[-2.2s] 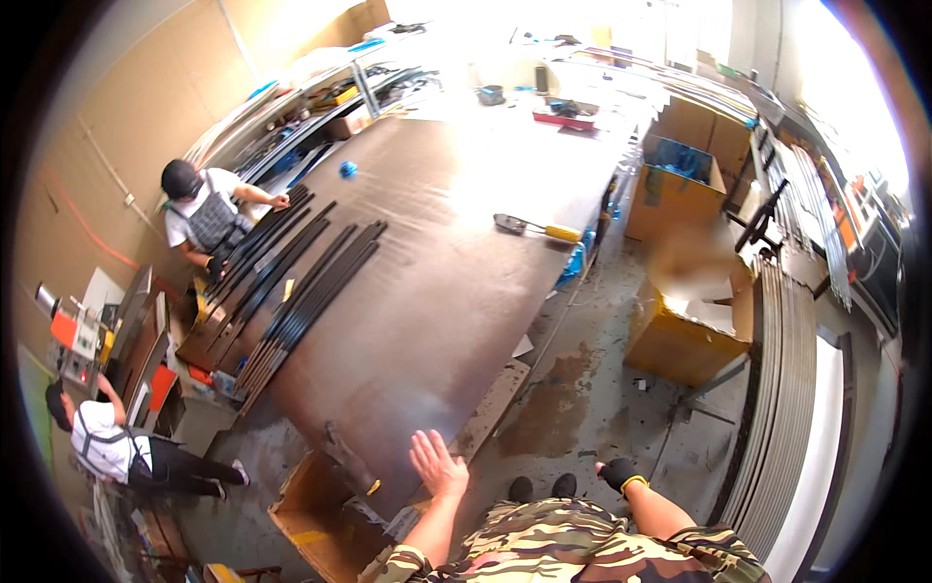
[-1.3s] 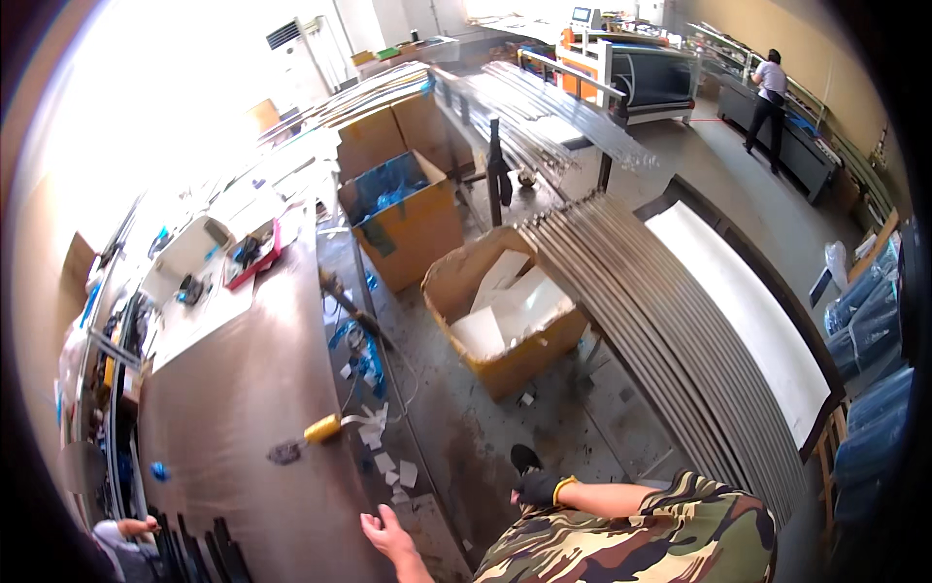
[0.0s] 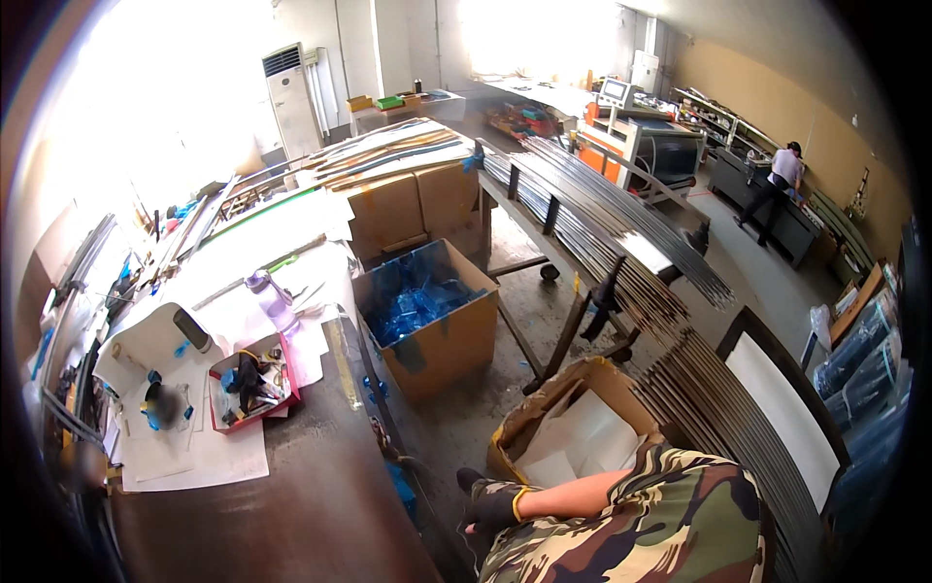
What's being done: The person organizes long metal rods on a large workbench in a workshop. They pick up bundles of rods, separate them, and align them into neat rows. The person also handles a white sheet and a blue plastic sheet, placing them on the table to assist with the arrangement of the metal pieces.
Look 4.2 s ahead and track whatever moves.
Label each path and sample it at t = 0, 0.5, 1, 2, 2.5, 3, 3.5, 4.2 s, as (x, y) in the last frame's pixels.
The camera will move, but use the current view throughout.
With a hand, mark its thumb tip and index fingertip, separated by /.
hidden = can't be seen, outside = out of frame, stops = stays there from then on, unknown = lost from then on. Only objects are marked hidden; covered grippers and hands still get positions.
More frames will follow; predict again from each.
left hand: outside (368, 449)/(368, 454) (371, 342)/(368, 345) (479, 241)/(477, 238) (505, 195)/(506, 187) (491, 205)/(491, 199) (492, 163)/(493, 158) (551, 204)/(558, 203)
right hand: (470, 531)/(473, 526) (414, 439)/(416, 439) (427, 336)/(430, 338) (599, 241)/(605, 236) (581, 232)/(582, 229) (569, 223)/(569, 219) (616, 239)/(616, 240) (626, 253)/(627, 253)

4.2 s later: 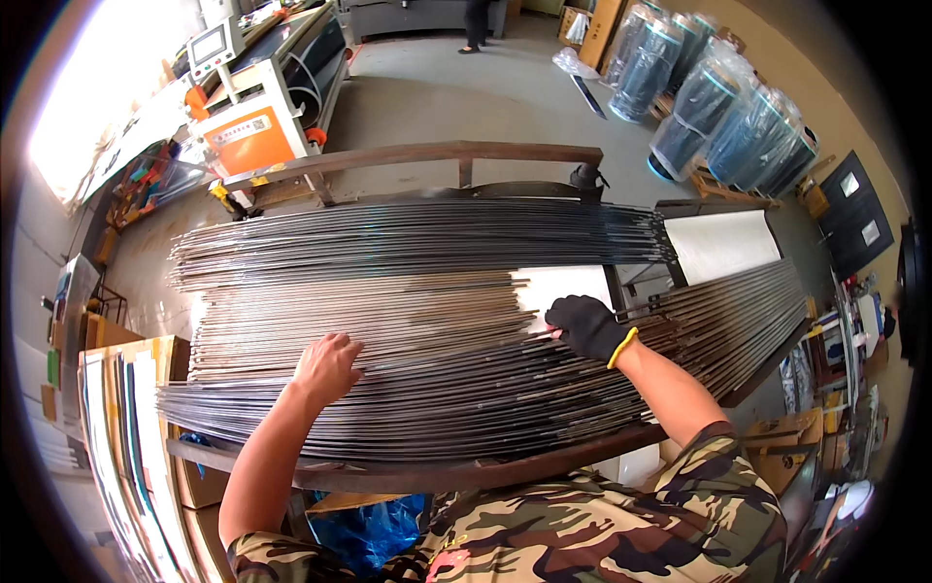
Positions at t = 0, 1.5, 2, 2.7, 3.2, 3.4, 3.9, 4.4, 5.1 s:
left hand: (359, 372)/(358, 353) (364, 376)/(358, 383) (349, 352)/(347, 352) (347, 369)/(334, 355) (337, 387)/(328, 375) (327, 387)/(321, 385) (316, 394)/(314, 396) (319, 394)/(314, 393) (316, 402)/(312, 402)
right hand: (555, 331)/(555, 328) (547, 340)/(547, 338) (543, 321)/(543, 316) (554, 344)/(557, 332) (550, 343)/(546, 331) (546, 350)/(537, 338) (543, 366)/(534, 354) (546, 374)/(543, 358) (505, 278)/(514, 270)

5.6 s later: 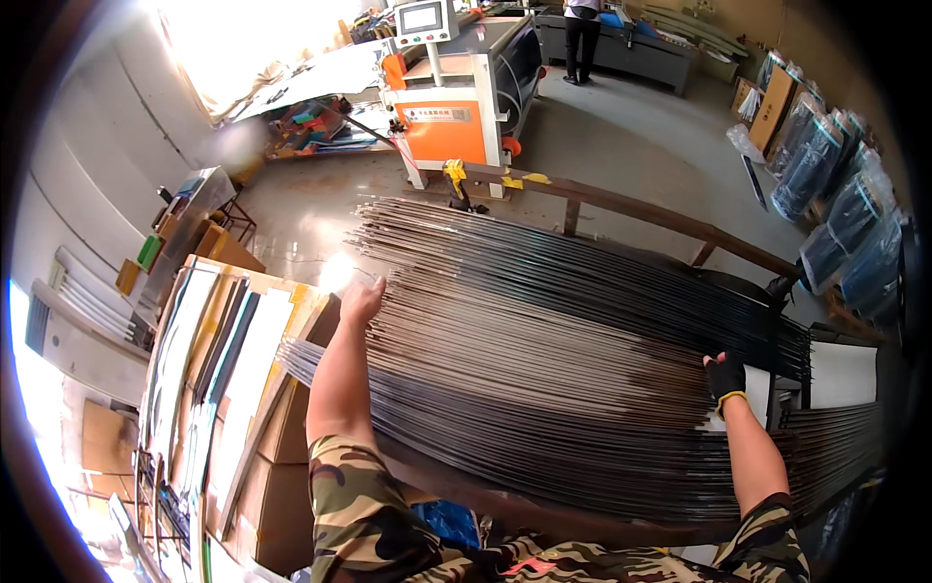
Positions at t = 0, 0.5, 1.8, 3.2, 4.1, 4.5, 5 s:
bundle of silver metal rods: (546, 321) (545, 312) (524, 344) (512, 348) (558, 349) (606, 346) (795, 521)
left hand: (383, 278)/(363, 292) (407, 271)/(404, 279) (375, 357)/(387, 312) (370, 332)/(386, 326) (398, 287)/(401, 280) (545, 335)/(551, 324) (690, 529)/(695, 521)
right hand: (707, 359)/(719, 361) (710, 360)/(718, 369) (689, 373)/(687, 357) (621, 393)/(624, 356) (617, 365)/(617, 349) (597, 338)/(598, 332) (796, 511)/(800, 509)

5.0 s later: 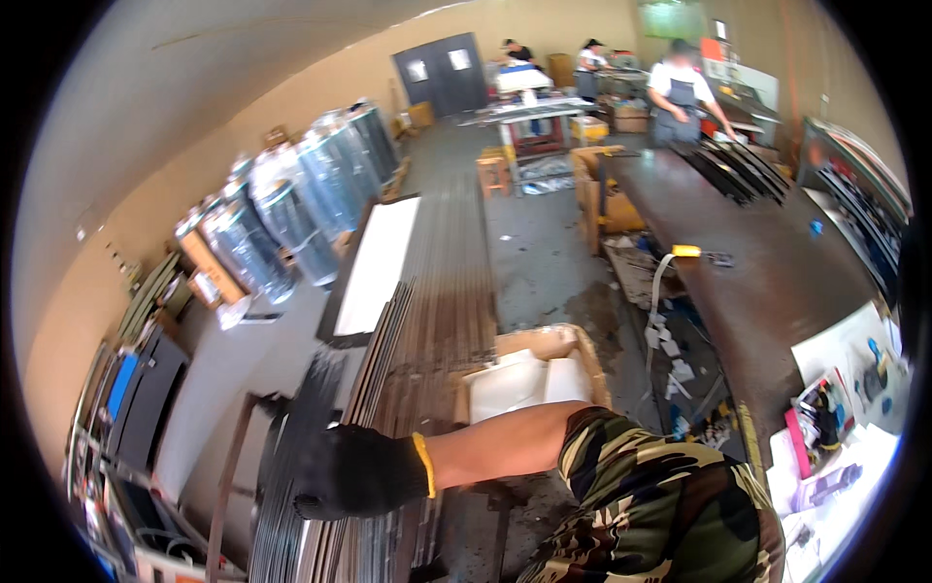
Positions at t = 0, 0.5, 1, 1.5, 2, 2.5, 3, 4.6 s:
bundle of silver metal rods: (347, 481) (579, 412) (589, 439) (607, 341) (605, 294) (595, 225) (622, 196) (750, 284)
left hand: (436, 519)/(431, 513) (568, 447)/(566, 441) (555, 426)/(552, 422) (560, 377)/(553, 379) (561, 333)/(555, 337) (541, 267)/(536, 274) (564, 206)/(563, 211) (763, 268)/(775, 266)
right hand: (321, 502)/(324, 492) (565, 423)/(549, 409) (567, 464)/(552, 455) (602, 382)/(589, 386) (609, 329)/(597, 332) (603, 256)/(592, 268) (629, 231)/(622, 230) (693, 317)/(701, 327)

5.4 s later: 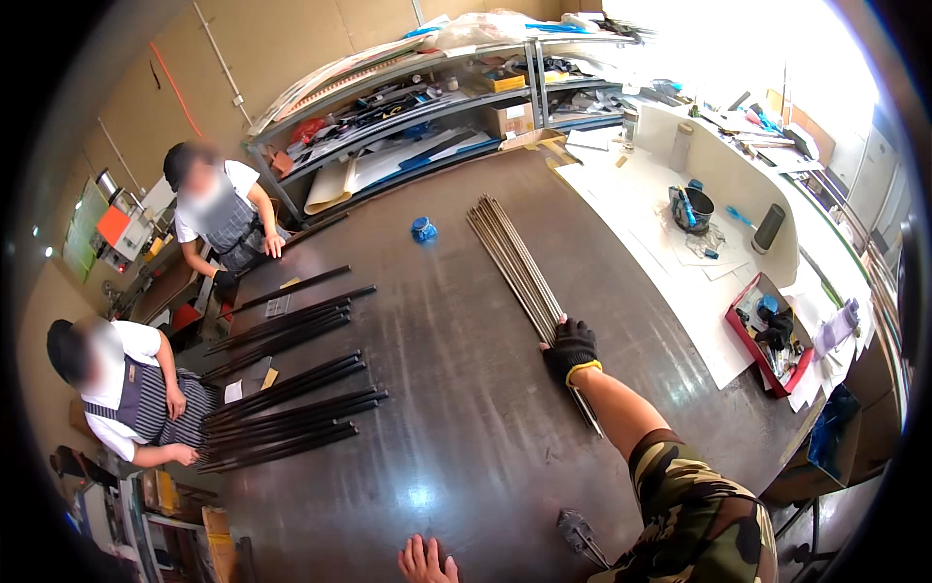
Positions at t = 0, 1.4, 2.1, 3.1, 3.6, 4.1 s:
bundle of silver metal rods: (533, 299) (559, 307) stops
left hand: (452, 557)/(434, 539) (455, 537)/(449, 519) (800, 540)/(812, 529) (822, 457)/(824, 454) (850, 465)/(850, 461) unknown
right hand: (548, 344)/(567, 318) outside outside unknown

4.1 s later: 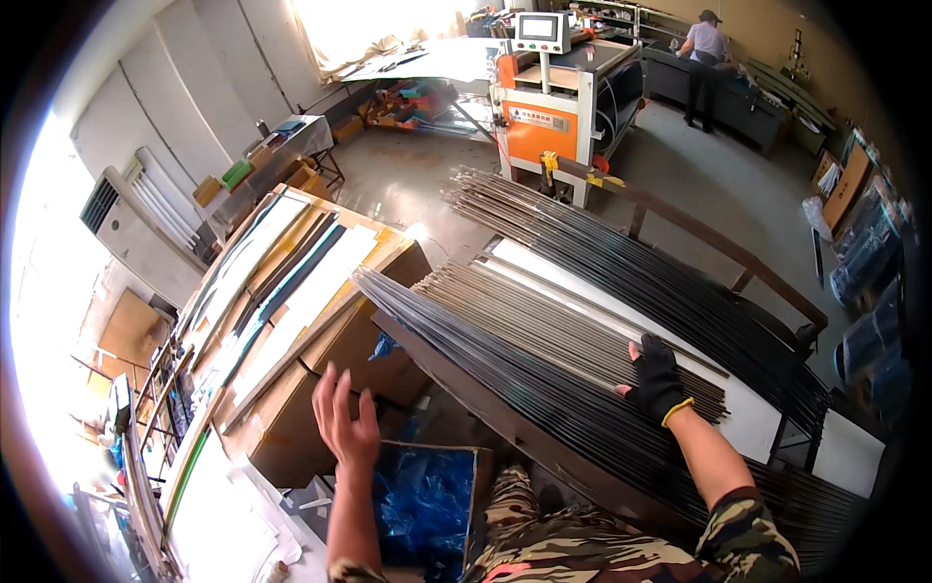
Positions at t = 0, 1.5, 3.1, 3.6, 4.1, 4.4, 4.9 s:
bundle of silver metal rods: (571, 332) (557, 315) (719, 326) hidden hidden hidden hidden
left hand: (365, 396)/(351, 376) (427, 303)/(441, 264) (480, 222)/(484, 206) unknown
right hand: (618, 392)/(634, 345) (609, 383)/(611, 338) (738, 320)/(743, 328) unknown

